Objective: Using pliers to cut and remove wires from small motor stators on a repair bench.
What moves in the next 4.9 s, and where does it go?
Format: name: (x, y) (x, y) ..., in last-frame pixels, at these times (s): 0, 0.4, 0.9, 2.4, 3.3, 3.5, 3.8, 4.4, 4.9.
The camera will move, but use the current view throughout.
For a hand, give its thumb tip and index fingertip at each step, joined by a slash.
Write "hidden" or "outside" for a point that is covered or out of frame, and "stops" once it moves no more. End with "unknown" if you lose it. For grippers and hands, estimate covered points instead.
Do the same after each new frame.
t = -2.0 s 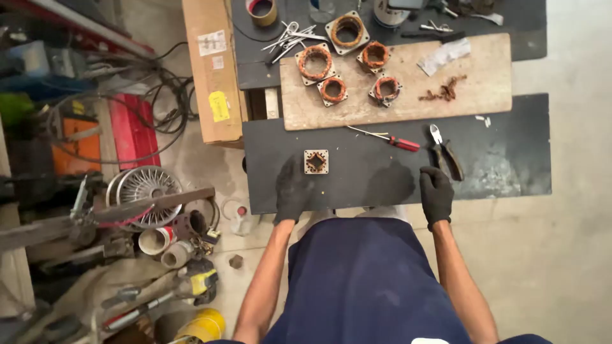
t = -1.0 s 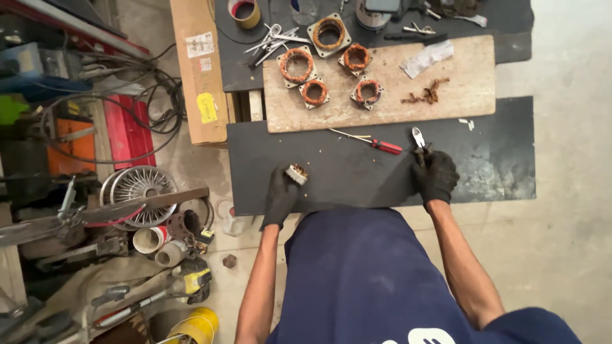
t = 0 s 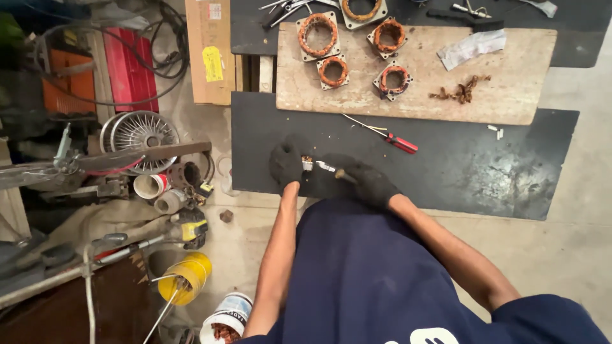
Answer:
small square motor stator with copper windings: (306, 163) (307, 164) (308, 162) (322, 175) stops
cutting pliers with black and yellow handles: (341, 174) (337, 171) (331, 165) (354, 180) (354, 179) (351, 179) (346, 183) (351, 181) (351, 181)
left hand: (285, 141)/(289, 150) (286, 141)/(291, 149) (289, 137)/(294, 143) (335, 177)/(311, 165) (335, 179)/(313, 163) (336, 177)/(311, 161) (331, 172)/(306, 161) (332, 178)/(306, 165) (336, 181)/(306, 166)
right hand: (350, 184)/(340, 170) (345, 184)/(336, 170) (346, 178)/(339, 176) (353, 190)/(348, 174) (350, 186)/(353, 180) (350, 187)/(354, 174) (341, 186)/(343, 170) (345, 189)/(349, 172) (357, 193)/(352, 171)

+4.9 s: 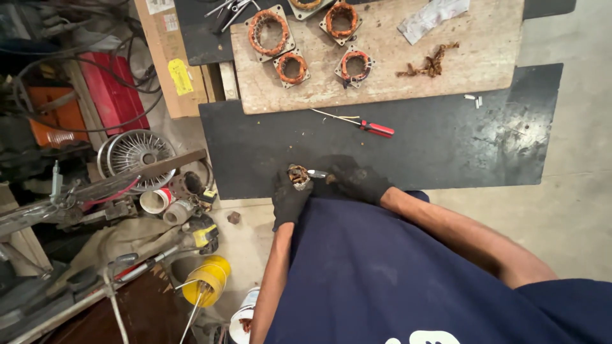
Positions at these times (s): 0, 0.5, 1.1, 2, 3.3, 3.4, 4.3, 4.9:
small square motor stator with copper windings: (298, 177) (299, 177) (296, 177) (299, 178) (298, 177) (296, 176) (294, 181) (290, 200)
cutting pliers with black and yellow handles: (330, 178) (328, 178) (328, 178) (331, 177) (328, 176) (327, 177) (335, 177) (376, 182)
left hand: (314, 180)/(284, 169) (313, 181)/(288, 168) (310, 177)/(283, 166) (312, 180)/(285, 167) (309, 182)/(288, 164) (306, 178)/(288, 162) (312, 188)/(292, 163) (305, 216)/(301, 228)
right hand: (339, 189)/(331, 166) (332, 187)/(324, 165) (322, 186)/(330, 172) (333, 182)/(329, 166) (322, 182)/(328, 166) (316, 185)/(326, 165) (329, 191)/(333, 173) (356, 201)/(362, 194)

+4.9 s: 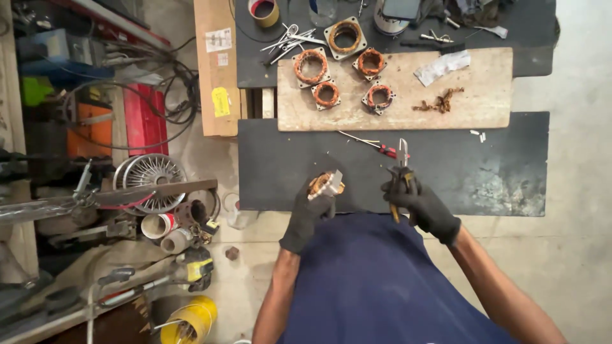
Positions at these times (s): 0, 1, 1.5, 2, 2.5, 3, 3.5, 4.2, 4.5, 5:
small square motor stator with copper windings: (326, 184) (322, 220) (319, 212) (334, 190) (330, 180) (320, 195) (307, 209) (300, 203) (304, 195) (317, 198)
cutting pliers with black and yellow handles: (404, 177) (384, 176) (385, 182) (395, 162) (395, 161) (397, 165) (392, 207) (378, 202) (365, 199) (374, 203)
left hand: (338, 201)/(334, 210) (341, 233)/(326, 207) (331, 224)/(323, 200) (352, 204)/(333, 174) (353, 192)/(331, 157) (325, 201)/(338, 181) (324, 231)/(313, 177) (315, 222)/(307, 172) (315, 218)/(311, 167) (327, 215)/(327, 179)
right hand: (385, 193)/(390, 190) (412, 160)/(370, 174) (392, 187)/(380, 179) (401, 156)/(396, 155) (392, 170)/(400, 157) (401, 169)/(393, 161) (432, 219)/(384, 226) (421, 211)/(375, 223) (380, 218)/(364, 226) (388, 217)/(375, 226)

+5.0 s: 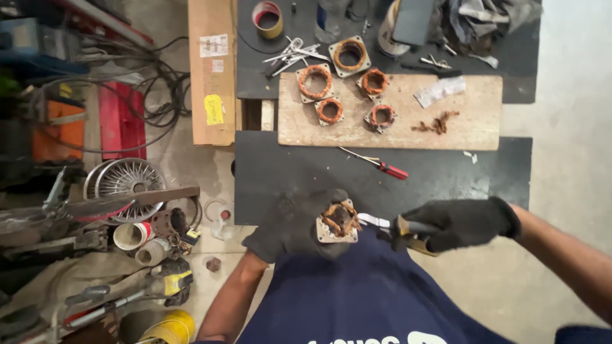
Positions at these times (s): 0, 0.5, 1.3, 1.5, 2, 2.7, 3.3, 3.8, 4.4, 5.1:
small square motor stator with copper windings: (338, 222) (331, 211) (343, 224) (347, 229) (328, 207) (340, 228) (329, 198) (322, 218) (334, 240) (340, 235)
cutting pliers with black and yellow handles: (401, 230) (392, 226) (409, 232) (409, 237) (393, 211) (391, 224) (395, 220) (405, 250) (395, 277) (395, 276)
left hand: (348, 240)/(349, 203) (340, 247)/(339, 188) (339, 228)/(330, 188) (350, 238)/(341, 202) (320, 203)/(326, 217) (349, 248)/(345, 203) (300, 188)/(340, 204) (292, 219)/(322, 211) (308, 235)/(352, 225) (305, 231)/(360, 217)
right hand: (422, 248)/(398, 253) (411, 252)/(384, 244) (432, 251)/(404, 250) (438, 252)/(408, 255) (407, 232)/(389, 214) (411, 244)/(388, 230) (411, 246)/(394, 236) (409, 279)/(398, 277) (405, 297)/(387, 294) (398, 299)/(404, 303)

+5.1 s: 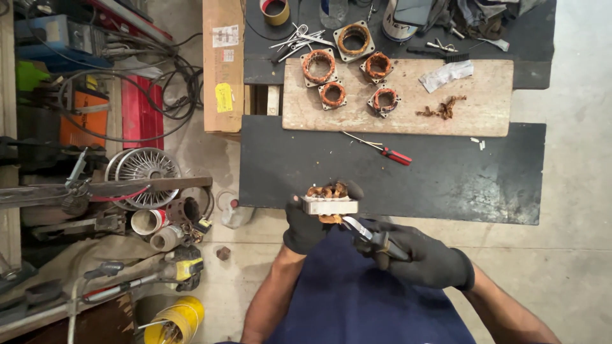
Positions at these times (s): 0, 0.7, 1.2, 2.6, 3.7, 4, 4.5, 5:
small square motor stator with copper windings: (330, 204) (337, 197) (325, 197) (353, 169) (370, 146) (368, 152) (351, 165) (331, 165)
cutting pliers with black and yellow handles: (380, 242) (378, 238) (382, 244) (388, 208) (402, 187) (401, 196) (401, 201) (408, 198)
left hand: (295, 198)/(351, 189) (320, 189)/(345, 185) (301, 195)/(330, 181) (317, 168)/(343, 151) (328, 159)/(329, 141) (369, 173)/(343, 128) (369, 183)/(331, 145) (346, 175)/(320, 160)
right hand: (381, 263)/(387, 268) (390, 267)/(380, 267) (389, 271)/(374, 269) (375, 229)/(377, 228) (391, 205)/(391, 210) (394, 217)/(394, 219) (413, 228)/(400, 223) (413, 218)/(393, 206)

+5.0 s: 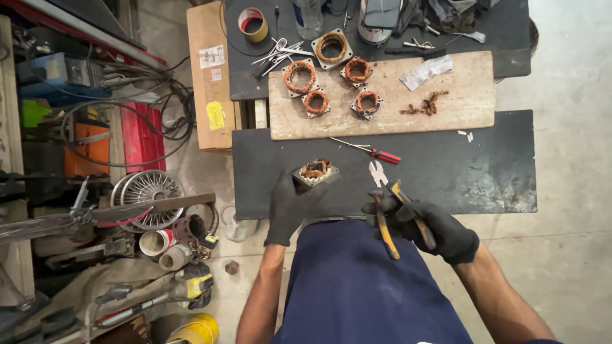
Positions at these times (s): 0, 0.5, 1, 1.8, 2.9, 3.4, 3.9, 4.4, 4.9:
small square motor stator with copper windings: (316, 174) (316, 185) (312, 189) (314, 189) hidden hidden (308, 190) (316, 191) (314, 192)
cutting pliers with black and yellow handles: (390, 200) (393, 182) (386, 184) (385, 175) stops
left hand: (330, 182)/(305, 170) (328, 185)/(304, 183) (323, 190)/(294, 188) (331, 190)/(296, 182) (321, 185)/(320, 177) (316, 203)/(317, 194) (268, 175)/(269, 177) (319, 203)/(312, 198) (314, 200)/(309, 201)
right hand: (397, 218)/(378, 208) (396, 204)/(387, 200) (382, 203)/(382, 201) (385, 184)/(390, 176) (296, 103)/(302, 98) (303, 106)/(309, 105) (300, 163)/(306, 166) (320, 191)/(320, 184) (316, 193)/(321, 189)

